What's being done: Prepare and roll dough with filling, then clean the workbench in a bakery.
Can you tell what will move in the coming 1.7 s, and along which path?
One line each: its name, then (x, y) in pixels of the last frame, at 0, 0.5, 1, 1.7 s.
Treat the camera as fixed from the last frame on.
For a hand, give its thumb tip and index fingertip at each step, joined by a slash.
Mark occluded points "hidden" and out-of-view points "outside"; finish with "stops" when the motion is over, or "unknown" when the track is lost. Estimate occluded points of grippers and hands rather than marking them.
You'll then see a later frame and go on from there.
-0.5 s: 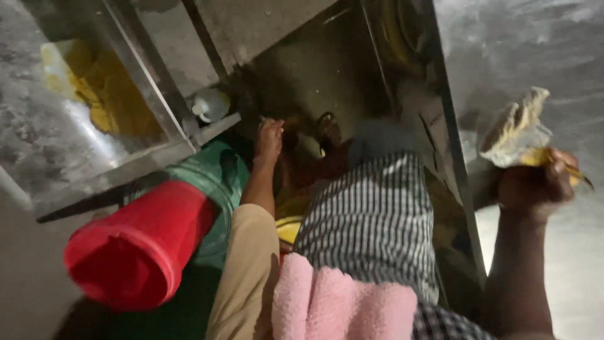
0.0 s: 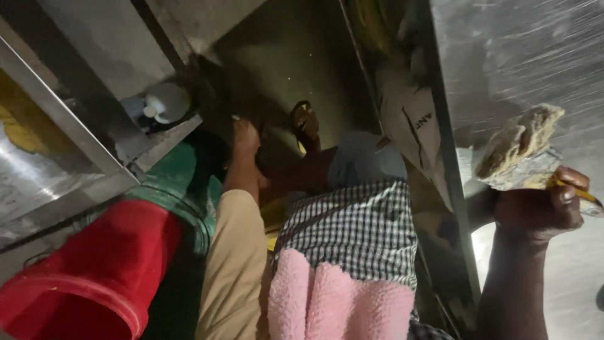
yellow-handled scraper with dough on it: (536, 172) (511, 186) (533, 191) (529, 137)
small dough scrap: (236, 117) (246, 92) (266, 175) hidden
left hand: (256, 139)/(248, 126) (247, 95)/(249, 91) (266, 173)/(264, 165) (225, 75)/(220, 77)
right hand: (566, 194)/(559, 178) (544, 209)/(541, 198) (564, 209)/(563, 193) (567, 162)/(555, 144)

